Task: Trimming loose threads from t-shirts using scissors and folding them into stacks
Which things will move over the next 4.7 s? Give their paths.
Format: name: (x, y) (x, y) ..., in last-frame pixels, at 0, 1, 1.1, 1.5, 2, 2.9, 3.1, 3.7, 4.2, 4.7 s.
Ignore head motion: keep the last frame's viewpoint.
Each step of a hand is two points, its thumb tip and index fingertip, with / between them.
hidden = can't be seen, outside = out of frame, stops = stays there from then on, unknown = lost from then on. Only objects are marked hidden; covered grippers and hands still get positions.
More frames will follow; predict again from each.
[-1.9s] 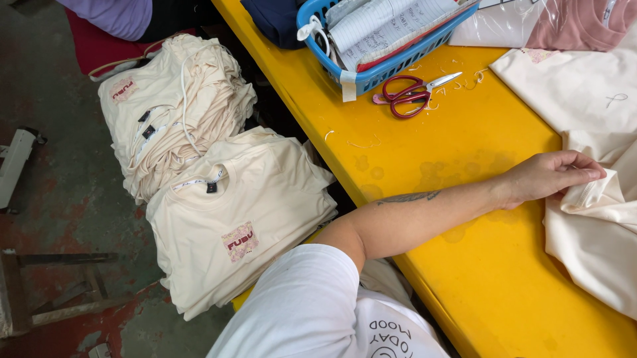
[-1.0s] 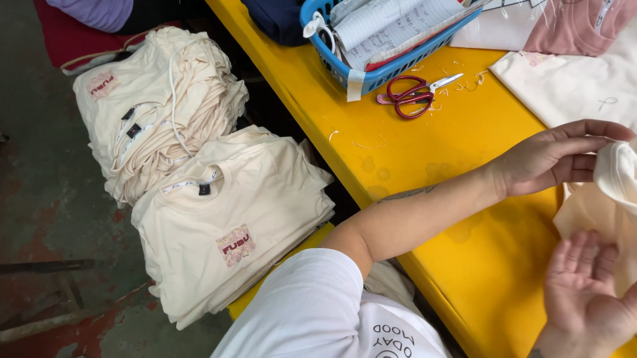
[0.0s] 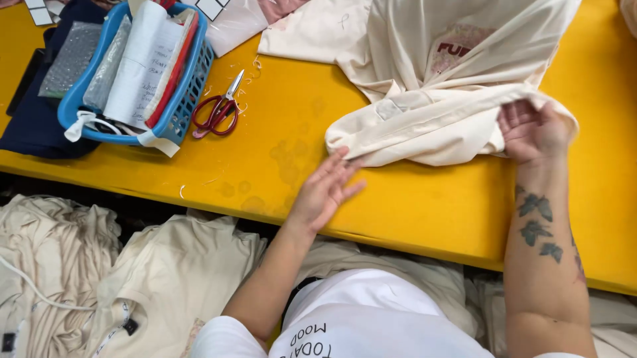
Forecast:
red-handled scissors: (223, 106) (333, 141) (329, 145) (318, 143) (331, 151) (341, 150) (342, 150) (345, 145) (354, 142) (357, 138)
left hand: (342, 171)/(348, 149) (327, 156)/(327, 145) (323, 160)/(323, 149) (311, 163)/(320, 137) (308, 169)/(320, 150) (322, 165)/(330, 148) (321, 165)/(327, 148) (325, 161)/(331, 143) (331, 157)/(336, 141) (337, 153)/(344, 136)
right hand: (550, 98)/(528, 96) (407, 135)/(407, 129) (407, 138)/(409, 128) (377, 149)/(385, 137) (375, 148)/(385, 136) (373, 150)/(378, 139) (374, 148)/(379, 137) (388, 141)/(395, 133) (386, 141)/(392, 133) (398, 138)/(404, 131)

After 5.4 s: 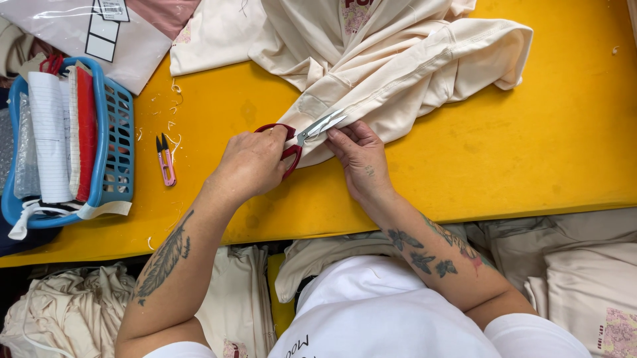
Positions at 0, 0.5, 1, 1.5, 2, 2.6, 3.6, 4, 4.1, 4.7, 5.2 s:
red-handled scissors: (297, 139) (296, 136) (304, 133) (308, 130) (312, 128) (320, 122) (323, 120) (325, 118) (322, 118) (331, 115) (323, 116)
left hand: (280, 164)/(281, 139) (277, 163)/(281, 137) (282, 158)/(287, 136) (288, 156)/(292, 132) (287, 153)/(292, 136) (298, 150)/(304, 124) (297, 143)/(304, 120) (298, 139)/(305, 121) (296, 138)/(304, 122) (305, 135)/(313, 115) (294, 136)/(304, 119)
right hand: (326, 131)/(334, 118) (342, 121)/(348, 109) (338, 125)/(344, 113) (352, 117)/(358, 104) (351, 119)/(356, 106) (359, 115)/(366, 102) (367, 111)/(376, 99) (364, 113)/(372, 103) (378, 104)/(384, 93) (370, 112)/(378, 100) (390, 100)/(397, 90)

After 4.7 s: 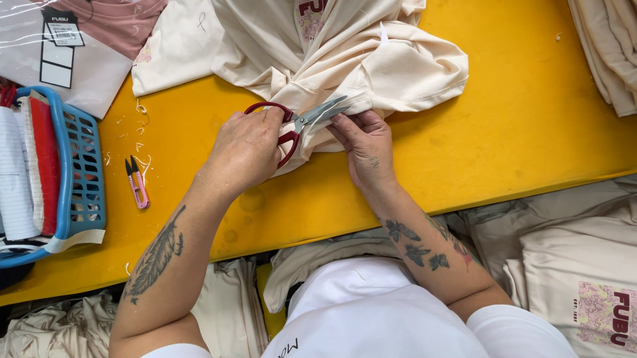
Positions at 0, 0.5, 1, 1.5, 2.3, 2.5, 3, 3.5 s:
cream FUBU t-shirt: (335, 62) (337, 62) (336, 61) (337, 60) (334, 61) (335, 61) (337, 65) (320, 78)
red-handled scissors: (297, 122) (289, 124) (299, 119) (297, 120) (304, 119) (303, 120) (288, 133) (197, 166)
left hand: (272, 145)/(278, 124) (261, 146)/(269, 129) (272, 142)/(280, 121) (270, 146)/(276, 127) (276, 143)/(282, 124) (274, 143)/(279, 129) (316, 147)/(295, 128) (238, 171)/(223, 162)
right hand: (334, 116)/(341, 104) (351, 103)/(357, 93) (339, 112)/(345, 99) (353, 100)/(359, 93) (345, 109)/(352, 98) (344, 112)/(351, 99) (328, 121)/(335, 110) (396, 67)/(372, 64)

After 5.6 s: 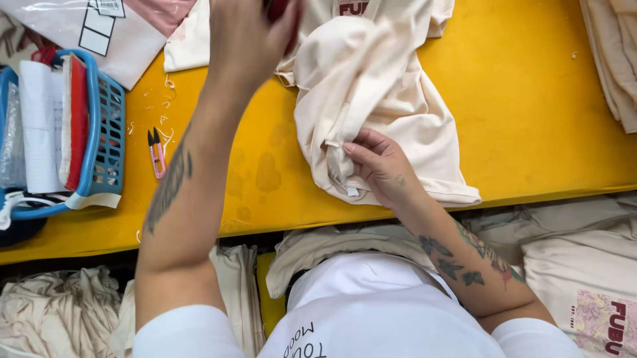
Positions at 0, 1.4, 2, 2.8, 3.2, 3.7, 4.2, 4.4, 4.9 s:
cream FUBU t-shirt: (373, 89) (361, 91) (362, 90) (361, 91) (361, 91) (365, 99) (367, 91) (336, 96) (354, 145)
red-handled scissors: hidden (282, 170) (282, 169) (301, 171) (299, 167) (187, 140) stops
right hand: (341, 144)/(338, 136) (327, 159)/(327, 153) (332, 155)/(333, 149) (331, 158)/(335, 144) (333, 156)/(338, 142) (478, 157)/(458, 148) (430, 179)/(434, 154) (418, 190)/(419, 167) (460, 213)/(447, 190)

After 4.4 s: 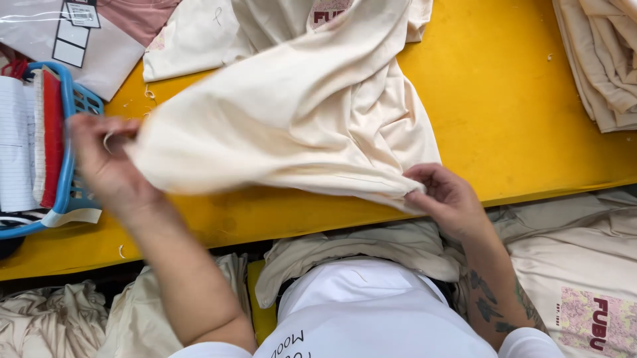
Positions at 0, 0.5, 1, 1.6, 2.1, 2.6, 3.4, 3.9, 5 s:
cream FUBU t-shirt: (318, 104) (340, 153) (321, 129) (310, 130) (307, 130) (301, 126) (314, 130) stops
red-handled scissors: (168, 153) (168, 153) (168, 153) (168, 153) (168, 153) (168, 153) (168, 153) (168, 153) (289, 161)
left hand: (92, 118)/(100, 117) (270, 157)/(264, 136) (296, 165)/(290, 141) (288, 118)/(276, 111) (294, 116)/(290, 107) (263, 111)/(261, 104) (242, 100)/(246, 98) (258, 130)/(255, 119) (283, 186)/(278, 153)
right hand: (406, 196)/(406, 172) (447, 221)/(434, 197) (369, 69)/(367, 62) (295, 122)/(295, 113) (298, 143)/(308, 129) (317, 120)/(327, 102) (346, 99)/(330, 105) (352, 101)/(357, 75) (337, 121)/(346, 94)

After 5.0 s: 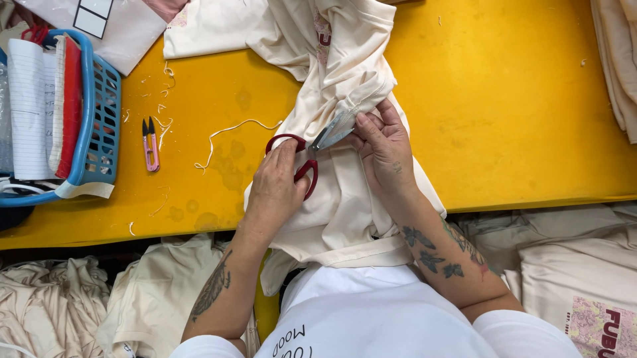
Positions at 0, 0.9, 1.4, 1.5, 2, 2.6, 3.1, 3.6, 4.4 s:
red-handled scissors: (310, 151) (315, 143) (314, 145) (314, 144) (316, 145) (316, 143) (314, 142) (310, 145) (191, 137)
left hand: (299, 177)/(296, 142) (306, 166)/(303, 137) (305, 168)/(302, 140) (306, 168)/(302, 140) (306, 169)/(303, 141) (304, 168)/(303, 139) (304, 164)/(303, 136) (296, 171)/(297, 143) (197, 157)/(183, 147)
right hand: (360, 115)/(370, 88) (354, 120)/(367, 91) (356, 114)/(370, 87) (354, 115)/(370, 89) (350, 115)/(369, 87) (348, 118)/(366, 93) (344, 120)/(358, 100) (340, 120)/(350, 102) (383, 106)/(380, 99)

